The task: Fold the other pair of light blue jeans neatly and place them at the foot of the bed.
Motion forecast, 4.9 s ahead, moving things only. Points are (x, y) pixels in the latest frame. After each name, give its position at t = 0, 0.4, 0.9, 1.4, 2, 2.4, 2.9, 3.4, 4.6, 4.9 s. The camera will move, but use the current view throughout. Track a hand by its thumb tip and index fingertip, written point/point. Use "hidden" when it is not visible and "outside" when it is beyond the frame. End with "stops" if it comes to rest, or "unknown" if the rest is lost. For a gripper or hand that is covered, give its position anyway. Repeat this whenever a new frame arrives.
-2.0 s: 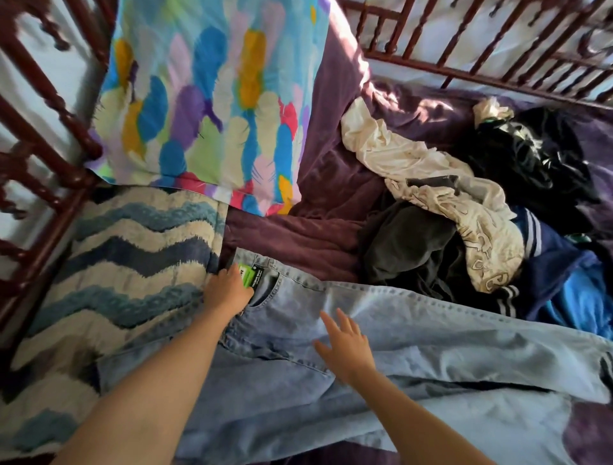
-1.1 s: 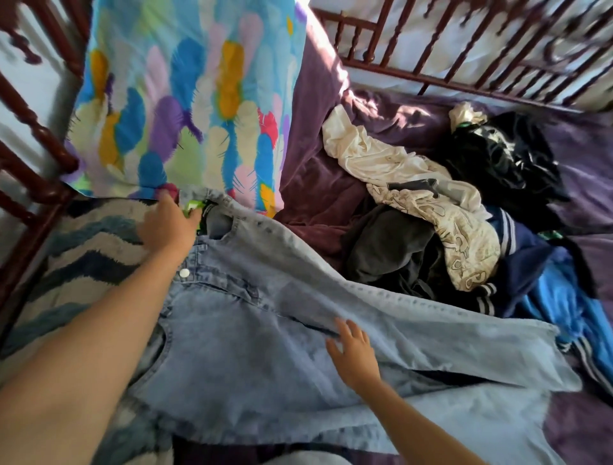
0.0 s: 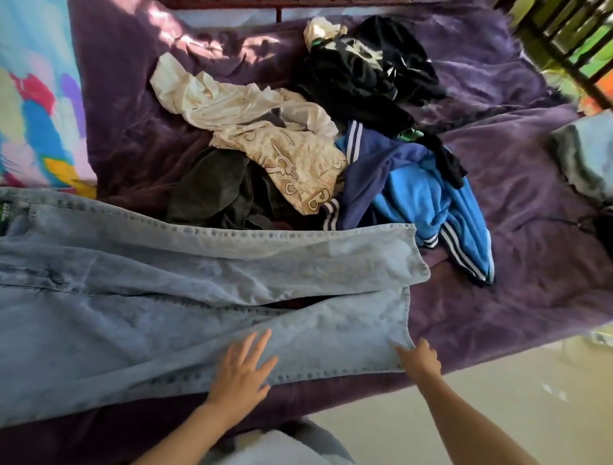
light blue jeans: (182, 307) (206, 310) (198, 313) (208, 307) (211, 310) (197, 310) (160, 298) (136, 302) (166, 343) (172, 348)
left hand: (254, 431)/(261, 387) (260, 417)/(266, 380) (292, 379)/(283, 347) (244, 339)/(235, 327) (239, 331)/(230, 319) (132, 296)/(122, 281) (48, 224)/(49, 199) (15, 208)/(27, 194) (92, 413)/(120, 376) (163, 459)/(178, 432)
right hand: (395, 344)/(419, 344) (439, 348)/(434, 341) (399, 304)/(406, 292) (410, 260)/(421, 260) (375, 257)/(388, 239) (249, 245)/(255, 221) (202, 232)/(211, 221) (209, 260)/(208, 254) (261, 367)/(260, 350) (287, 419)/(283, 396)

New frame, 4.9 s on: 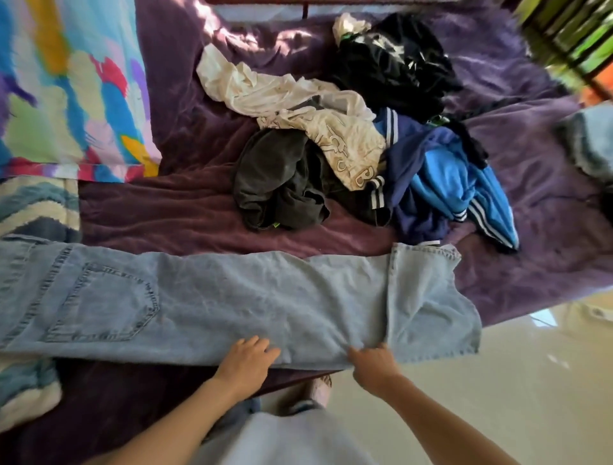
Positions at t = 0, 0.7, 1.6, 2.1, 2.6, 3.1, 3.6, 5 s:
light blue jeans: (244, 307) (273, 310) (300, 307) (293, 310) (276, 308) (220, 326) (187, 306) (160, 303)
left hand: (260, 391)/(269, 370) (327, 360)/(330, 340) (310, 390)/(321, 374) (337, 361)/(332, 340) (334, 362)/(335, 339) (211, 253)/(236, 257) (138, 324)/(136, 315) (7, 338)/outside
right hand: (357, 362)/(348, 345) (407, 334)/(404, 314) (468, 339)/(469, 345) (455, 327)/(447, 338) (493, 237)/(503, 237) (265, 222)/(281, 222) (151, 335)/(150, 311) (256, 343)/(283, 293)

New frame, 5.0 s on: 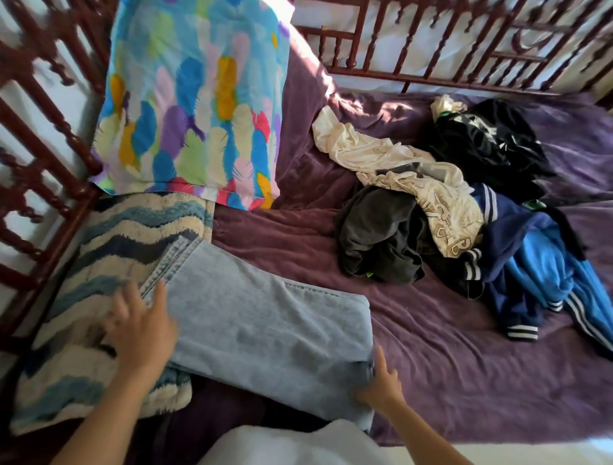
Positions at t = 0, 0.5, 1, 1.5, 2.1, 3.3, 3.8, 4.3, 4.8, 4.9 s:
light blue jeans: (259, 326) (246, 324) (287, 342) (311, 321) (295, 333) (276, 320) (226, 307) (217, 302) (213, 296) (217, 293)
left hand: (162, 331)/(157, 293) (342, 321)/(343, 302) (374, 295)/(355, 284) (367, 251)/(364, 255) (383, 300)/(374, 299) (318, 359)/(309, 336) (160, 280)/(186, 290) (152, 306)/(141, 275) (183, 409)/(188, 348) (181, 380)/(192, 331)
right hand: (350, 391)/(377, 346) (358, 376)/(370, 387) (355, 374)/(371, 378) (385, 352)/(398, 350) (378, 377)/(390, 368) (371, 361)/(381, 328) (178, 328)/(191, 279) (246, 387)/(240, 342) (256, 352)/(248, 334) (258, 343)/(256, 327)

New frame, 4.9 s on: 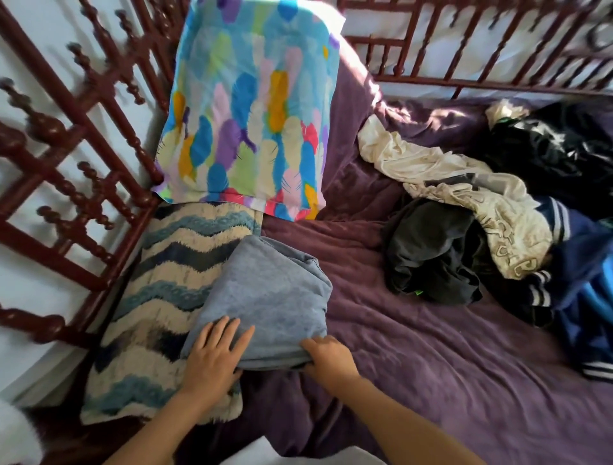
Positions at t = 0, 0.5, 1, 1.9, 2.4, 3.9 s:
light blue jeans: (266, 305) (299, 297) (389, 342) outside outside outside
left hand: (231, 390)/(242, 342) (250, 330)/(260, 327) (331, 423)/(338, 367) outside outside outside
right hand: (305, 360)/(303, 342) (357, 337)/(346, 322) (446, 394)/(442, 382) outside outside outside

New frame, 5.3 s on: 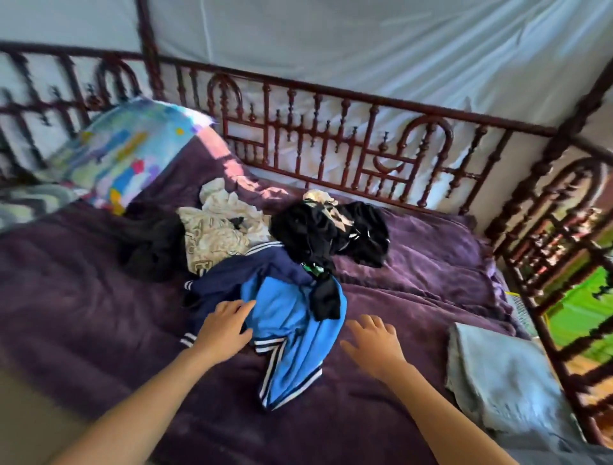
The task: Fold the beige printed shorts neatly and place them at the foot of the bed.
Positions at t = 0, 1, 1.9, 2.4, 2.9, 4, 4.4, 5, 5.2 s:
beige letter-printed garment: (211, 242) (211, 242) (211, 242) (211, 242) (211, 242) (175, 162) (95, 130) (31, 122) (15, 124)
left hand: (253, 323)/(254, 292) (48, 258)/(48, 234) (98, 200)/(105, 190) (113, 217)/(122, 213) (150, 237)/(159, 227) (143, 167)/(149, 149) (57, 88)/(49, 56) (4, 12)/outside (20, 21)/outside
right hand: (340, 338)/(345, 316) (146, 272)/(154, 245) (150, 224)/(169, 211) (164, 236)/(186, 227) (186, 251)/(207, 238) (181, 124)/(170, 125) (119, 56)/(105, 60) (57, 60)/(57, 58) (58, 65)/(55, 78)

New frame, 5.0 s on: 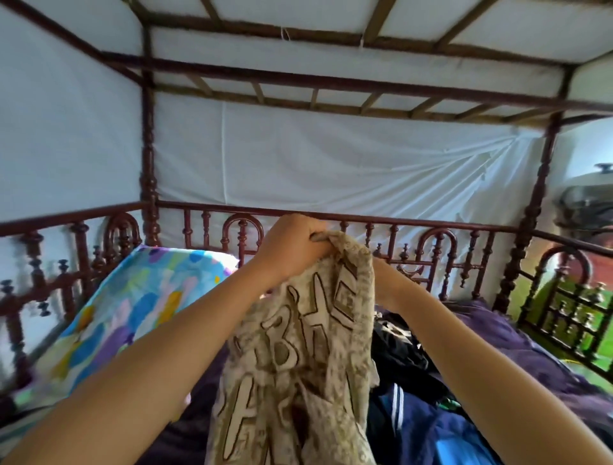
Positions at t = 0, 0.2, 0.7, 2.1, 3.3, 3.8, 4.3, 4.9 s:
beige letter-printed garment: (302, 355) (303, 366) (277, 344) (286, 348) (247, 364) (296, 355) (295, 347) outside
left hand: (332, 241)/(316, 251) (322, 243)/(298, 252) (276, 214)/(258, 224) (274, 256)/(283, 249) (206, 259)/(228, 203) (236, 264)/(243, 246) (235, 239)/(231, 228) (181, 460)/(170, 432)
right hand: (346, 274)/(333, 269) (363, 282)/(355, 295) (331, 341)/(343, 300) (325, 275)/(320, 275) (324, 285)/(323, 276) (352, 243)/(350, 236) (359, 216)/(368, 214) (286, 373)/(291, 371)

